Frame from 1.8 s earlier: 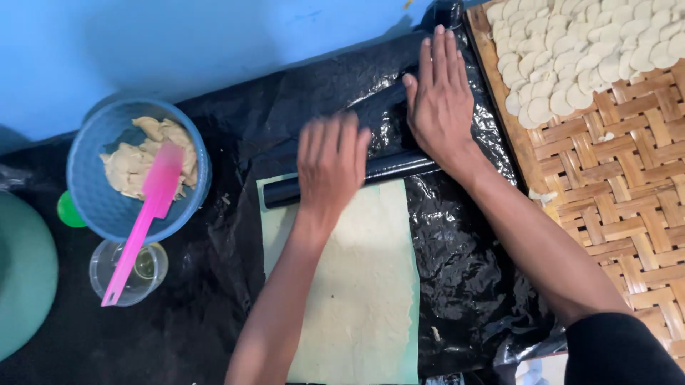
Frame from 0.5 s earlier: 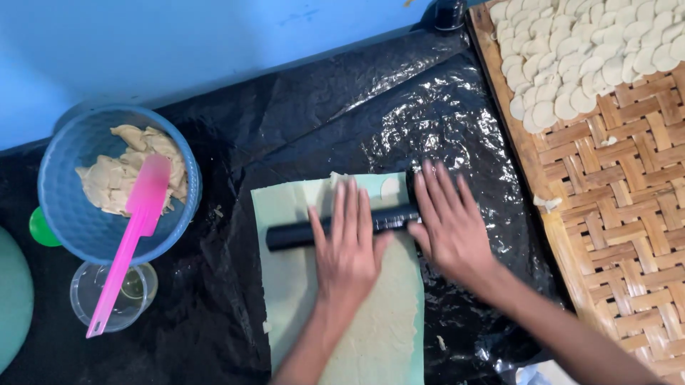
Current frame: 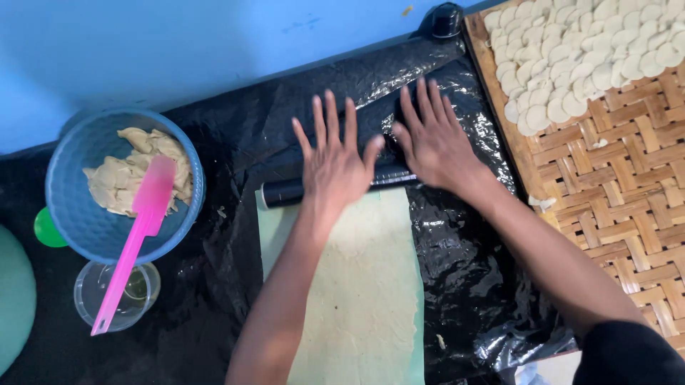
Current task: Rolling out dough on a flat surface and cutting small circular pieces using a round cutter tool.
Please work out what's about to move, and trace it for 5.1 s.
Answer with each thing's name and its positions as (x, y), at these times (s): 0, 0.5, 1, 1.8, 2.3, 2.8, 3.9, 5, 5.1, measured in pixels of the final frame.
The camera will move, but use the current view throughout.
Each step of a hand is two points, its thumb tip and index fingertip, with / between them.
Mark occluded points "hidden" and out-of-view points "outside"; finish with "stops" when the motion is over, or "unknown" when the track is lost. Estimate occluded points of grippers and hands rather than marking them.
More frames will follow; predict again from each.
black rolling pin: (362, 180) (367, 156) (362, 172) (362, 172) (362, 172) (362, 172) (362, 172) (369, 165) (369, 165)
pink spatula: (138, 237) (138, 237) (155, 236) (164, 218) (170, 219) (148, 210) (163, 220) (145, 212) (145, 212)
small lump of dough: hidden hidden hidden hidden hidden hidden (205, 164) (382, 205) (380, 203)
left hand: (380, 139)/(349, 100) (263, 206)/(243, 184) (167, 227)/(152, 224) (180, 194)/(180, 208) (188, 192)/(183, 221) (157, 192)/(161, 209) (172, 201)/(175, 216) (333, 180)/(329, 154) (331, 182)/(330, 153)
right hand: (398, 127)/(408, 86) (411, 72)/(412, 58) (279, 175)/(282, 165) (201, 218)/(210, 171) (201, 218)/(218, 172) (206, 217)/(218, 183) (194, 195)/(198, 160) (389, 216)/(381, 201) (389, 216)/(380, 204)

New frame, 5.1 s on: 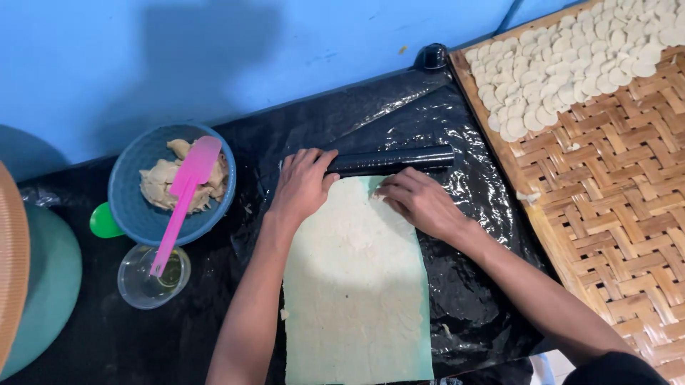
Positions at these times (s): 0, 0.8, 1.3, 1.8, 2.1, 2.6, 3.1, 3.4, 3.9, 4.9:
black rolling pin: (368, 163) (356, 157) (361, 195) (348, 193) (348, 180) (354, 205) (348, 199) (342, 185) (339, 180) (358, 200)
small lump of dough: (379, 195) (374, 193) (371, 193) (367, 194) (365, 194) hidden hidden hidden hidden hidden
left hand: (335, 177)/(334, 152) (324, 194)/(320, 159) (334, 223)/(334, 191) (339, 212)/(320, 176) (340, 180)/(314, 148) (355, 222)/(344, 192) (356, 207)/(323, 183) (343, 175)/(312, 151) (336, 162)/(304, 138) (348, 220)/(340, 195)
right hand: (387, 204)/(379, 193) (393, 211)/(379, 194) (418, 194)/(408, 178) (384, 172)/(385, 138) (377, 141)/(380, 112) (387, 173)/(386, 142) (378, 173)/(380, 139) (366, 146)/(367, 114) (359, 139)/(360, 106) (392, 204)/(390, 173)

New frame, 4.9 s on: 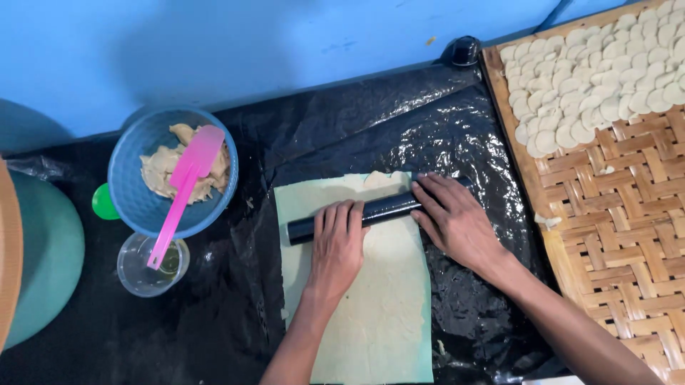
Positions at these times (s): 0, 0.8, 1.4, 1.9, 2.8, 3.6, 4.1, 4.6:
black rolling pin: (379, 210) (377, 186) (369, 160) (378, 152) (382, 198) (386, 167) (392, 146) (416, 131)
pink spatula: (185, 192) (185, 192) (185, 192) (185, 192) (185, 192) (185, 192) (208, 201) (257, 188)
left hand: (366, 228)/(361, 202) (373, 199)/(347, 168) (366, 132)/(335, 100) (359, 161)/(356, 138) (368, 221)/(360, 187) (329, 152)/(298, 122) (204, 244)/(187, 223) (259, 234)/(250, 213)
right hand: (414, 216)/(416, 183) (400, 193)/(407, 152) (391, 125)/(399, 90) (398, 88)/(406, 74) (423, 198)/(431, 162) (430, 108)/(438, 93) (417, 112)/(423, 107) (434, 182)/(430, 165)

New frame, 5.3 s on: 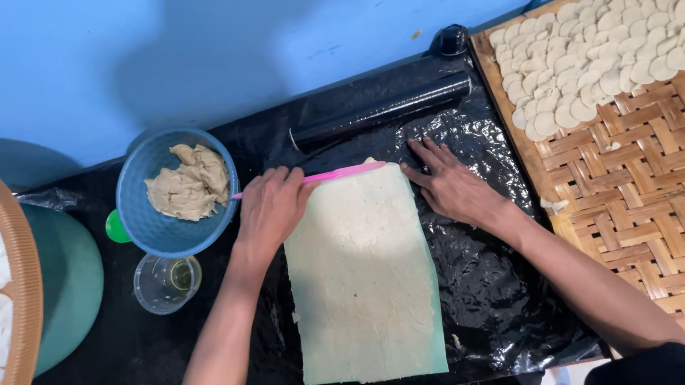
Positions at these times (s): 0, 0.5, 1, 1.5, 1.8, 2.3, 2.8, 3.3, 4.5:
pink spatula: (310, 180) (332, 174) (334, 172) (332, 169) (319, 175) (314, 178) (310, 168) (290, 196) (262, 274)
strip of dough trimming: (370, 160) (370, 160) (370, 160) (366, 155) (366, 166) (364, 164) (354, 153) (331, 160) (284, 227)
left hand: (313, 184)/(297, 184) (334, 177)/(318, 176) (338, 176)/(322, 174) (333, 175)/(319, 175) (322, 178)/(304, 181) (314, 184)/(302, 182) (305, 175)/(289, 184) (281, 202)/(275, 214) (258, 286)/(266, 301)
right hand: (428, 187)/(404, 164) (424, 187)/(403, 166) (423, 187)/(402, 163) (425, 187)/(405, 160) (425, 190)/(406, 161) (423, 189)/(405, 161) (412, 182)/(403, 164) (370, 163)/(366, 151) (334, 169)/(334, 163)

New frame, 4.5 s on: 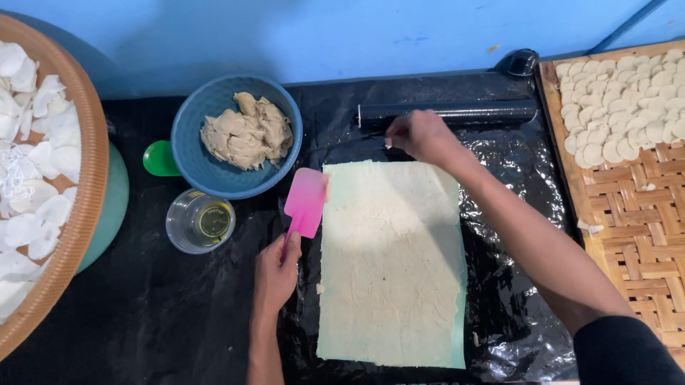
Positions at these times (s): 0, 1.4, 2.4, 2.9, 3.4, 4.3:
pink spatula: (296, 227) (299, 228) (284, 252) (263, 248) stops
green sheet with rolled dough: (392, 263) (392, 263) (392, 263) (392, 263) (392, 252) (457, 255)
strip of dough trimming: (326, 187) (325, 191) (332, 190) (388, 182) stops
left hand: (295, 234)/(295, 252) (295, 233)/(294, 250) (287, 257)/(282, 273) (298, 256)/(290, 248) (323, 238)/(320, 237) (350, 200)/(334, 214)
right hand: (389, 142)/(389, 138) (335, 211)/(331, 192) (336, 186)/(338, 180) (381, 182)/(379, 163) (489, 152)/(468, 167) (470, 130)/(484, 100)

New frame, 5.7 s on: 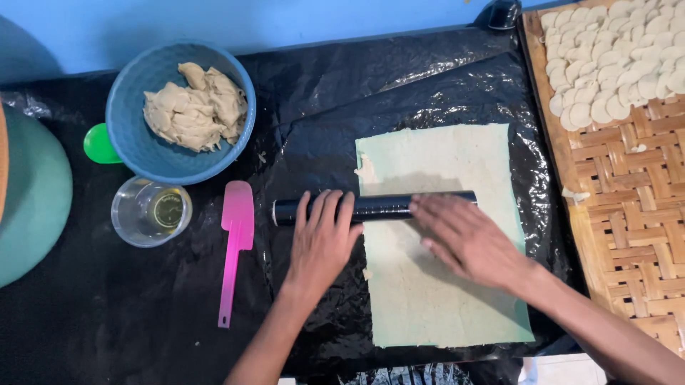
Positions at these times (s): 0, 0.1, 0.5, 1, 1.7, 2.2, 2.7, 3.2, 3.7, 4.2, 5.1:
black rolling pin: (375, 207) (373, 207) (370, 175) (358, 149) (377, 170) (375, 161) (388, 226) (390, 188) (378, 143) (368, 120) (366, 103)
left hand: (362, 227)/(347, 196) (364, 222)/(351, 191) (366, 195)/(338, 159) (343, 121)/(311, 98) (365, 189)/(353, 154) (365, 168)/(341, 127) (367, 249)/(355, 219) (378, 205)/(365, 175) (368, 126)/(338, 94) (358, 99)/(337, 74) (332, 91)/(328, 90)
right hand: (421, 242)/(413, 202) (422, 223)/(417, 189) (399, 172)/(396, 131) (377, 88)/(385, 49) (402, 129)/(416, 117) (408, 157)/(426, 108) (426, 267)/(432, 223) (423, 182)/(427, 156) (403, 108)/(410, 70) (397, 40)/(412, 24) (372, 135)/(374, 130)

